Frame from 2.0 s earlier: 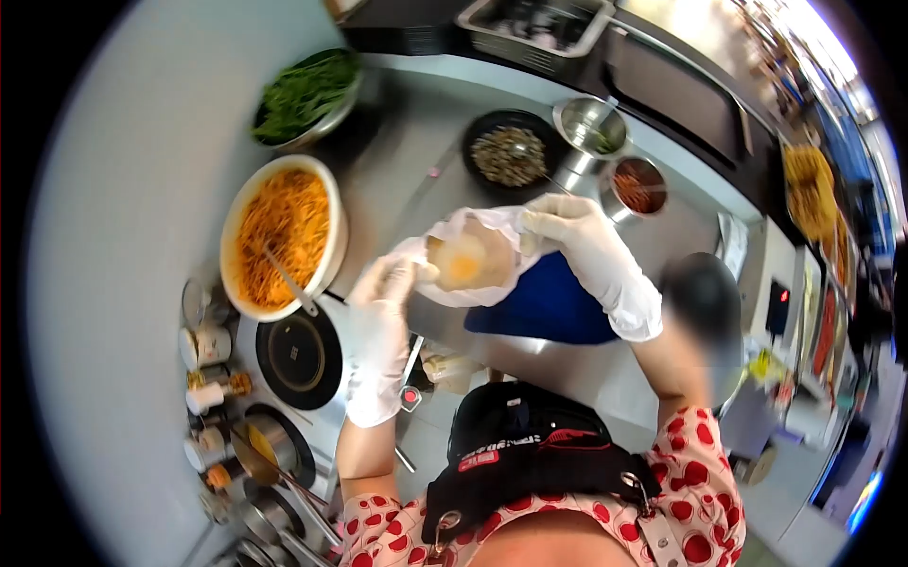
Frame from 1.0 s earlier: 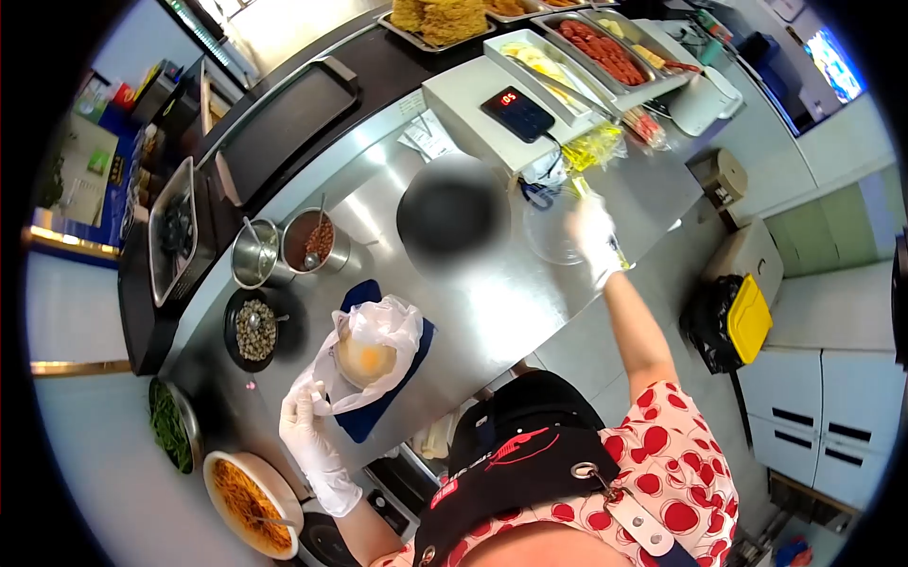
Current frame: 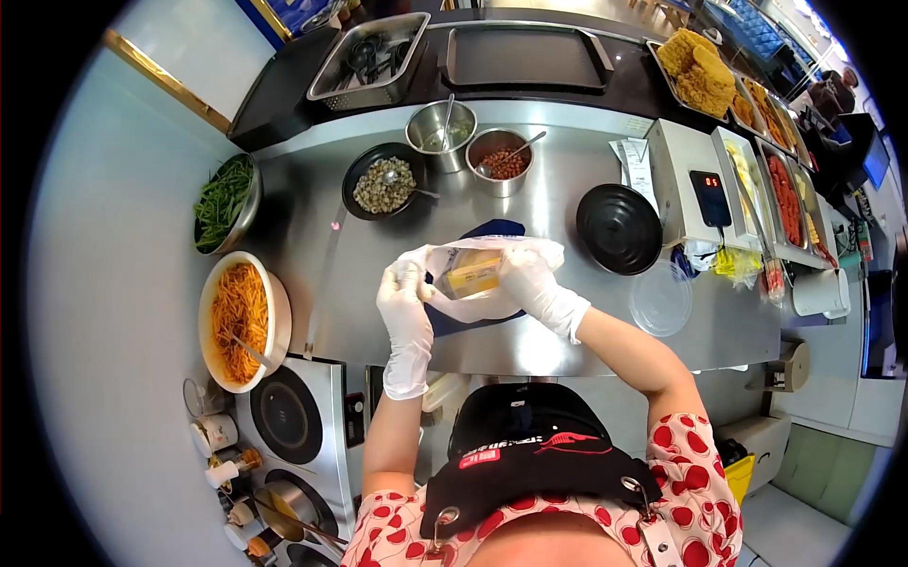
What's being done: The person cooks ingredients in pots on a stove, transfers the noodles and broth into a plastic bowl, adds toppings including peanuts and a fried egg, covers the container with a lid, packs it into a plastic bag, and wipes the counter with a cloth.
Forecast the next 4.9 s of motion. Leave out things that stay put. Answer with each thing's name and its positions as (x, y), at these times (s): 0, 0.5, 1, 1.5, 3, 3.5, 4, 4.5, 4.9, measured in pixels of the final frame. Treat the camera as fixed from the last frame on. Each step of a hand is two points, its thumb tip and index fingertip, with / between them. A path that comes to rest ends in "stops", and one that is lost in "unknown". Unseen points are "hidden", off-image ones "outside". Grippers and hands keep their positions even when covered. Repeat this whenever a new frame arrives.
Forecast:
white plastic bag holding a noodle bowl: (480, 281) (491, 276) (496, 278) (497, 279) (498, 272) stops
yellow-green cutlery packet: (471, 274) (488, 261) hidden hidden hidden hidden hidden hidden hidden
left hand: (414, 264)/(418, 255) (442, 275)/(439, 257) (475, 266)/(486, 253) (503, 238)/(503, 231) (455, 242)/(454, 238) (463, 234)/(468, 230) (466, 223)/(475, 224) (459, 223)/(466, 222) (448, 248)/(448, 241)
right hand: (504, 268)/(501, 261) (538, 243)/(537, 251) (507, 247)/(498, 233) (509, 260)/(509, 222) (537, 286)/(542, 293) (528, 291)/(535, 296) (535, 285)/(540, 275) (544, 294)/(539, 290) (694, 369)/(681, 373)

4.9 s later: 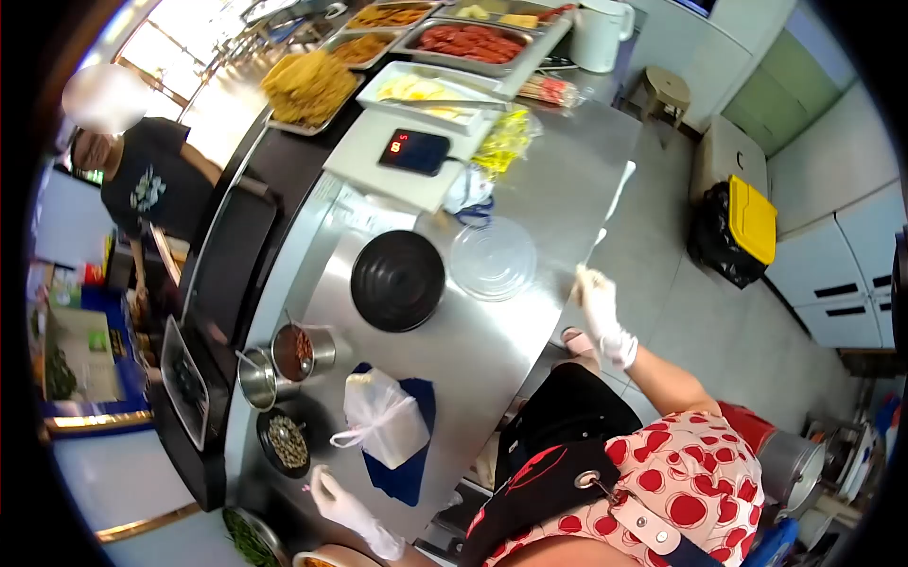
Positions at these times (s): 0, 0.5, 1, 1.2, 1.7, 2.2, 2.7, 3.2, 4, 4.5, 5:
small clear plastic bag: hidden hidden (586, 238) (589, 242) (591, 245) (602, 243) (612, 239) (616, 266) (414, 265) (189, 275) (186, 249)
left hand: (327, 471)/(325, 464) (608, 287)/(589, 281) (582, 236)/(577, 245) (584, 243)/(577, 249) (590, 261)/(584, 272) (608, 261)/(610, 267) (600, 263)/(604, 268) (627, 305)/(625, 309) (366, 288)/(369, 279) (262, 516)/(256, 508) (307, 526)/(306, 519)
right hand: (575, 274)/(571, 291) (597, 232)/(589, 227) (598, 242)/(596, 241) (597, 236)/(595, 235) (600, 240)/(597, 245) (620, 235)/(620, 242) (632, 236)/(624, 240) (632, 283)/(626, 288) (398, 222)/(392, 230) (184, 240)/(192, 250) (185, 227)/(191, 235)

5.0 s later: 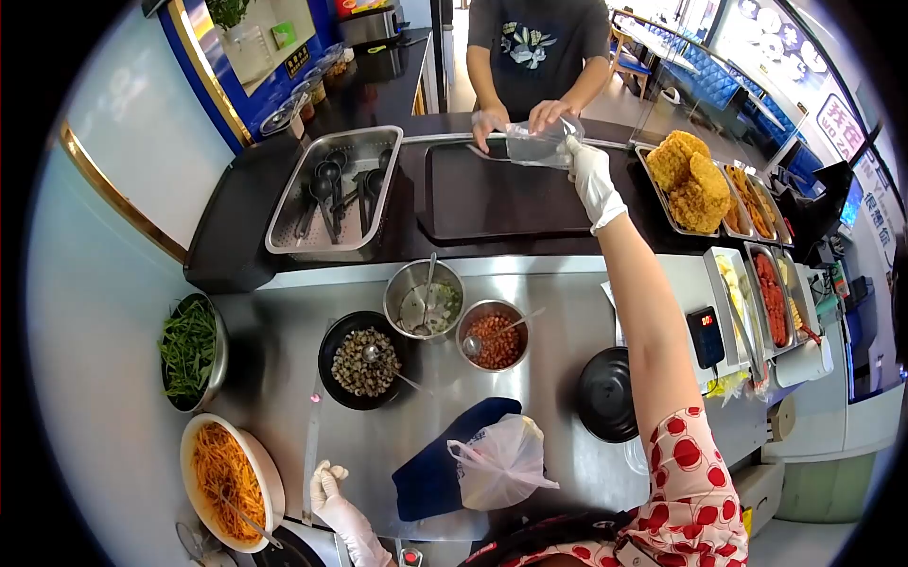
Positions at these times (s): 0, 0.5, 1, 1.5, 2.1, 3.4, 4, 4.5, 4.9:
white plastic bag holding a noodle bowl: (501, 462) (501, 462) (500, 456) (501, 463) (511, 463) (535, 338) (525, 152) (520, 152) (519, 163)
yellow-green cutlery packet: hidden hidden hidden hidden (526, 476) (597, 349) hidden hidden hidden
left hand: (324, 471)/(328, 462) (372, 467)/(367, 459) (499, 478)/(493, 475) (496, 491)/(483, 479) (495, 503)/(494, 501) (434, 258)/(462, 228) (483, 71)/(485, 75) (489, 88)/(473, 81) (423, 152)/(407, 125)
right hand: (568, 136)/(562, 148) (551, 216)/(543, 223) (523, 464)/(514, 461) (543, 453)/(528, 449) (552, 436)/(549, 433) (674, 228)/(648, 252) (586, 89)/(575, 93) (581, 89)/(571, 97) (662, 167)/(647, 163)

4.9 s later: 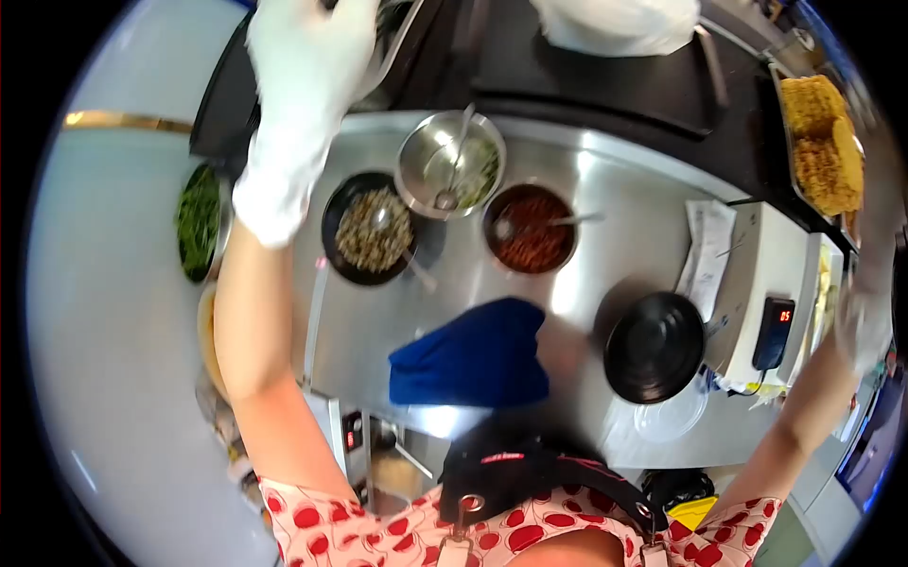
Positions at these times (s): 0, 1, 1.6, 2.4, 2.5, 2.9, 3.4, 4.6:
blue cloth: (474, 360) (414, 354) (387, 293) (569, 396) stops
black bowl of snail meat: (372, 228) (369, 225) (363, 172) stops
steel pot of chopped scallions: (451, 163) (451, 163) (451, 163) (451, 163) (451, 163) (458, 178) (446, 186) (538, 250)
steel pot of peanuts: (529, 228) (529, 228) (529, 228) (529, 228) (529, 228) (547, 236) (569, 184) (625, 233)
left hand: outside (354, 265)/(357, 253) (279, 305)/(283, 293) (401, 308)/(409, 300) (439, 241)/(447, 239) (453, 222)/(454, 217) (477, 210)/(501, 206) (642, 416)/(638, 398)
right hand: (857, 140)/(828, 109) (400, 369)/(381, 342) (356, 315)/(348, 281) (548, 406)/(552, 382) (549, 350)/(565, 327) (574, 259)/(568, 254) (603, 212)/(596, 210) (699, 421)/(696, 415)

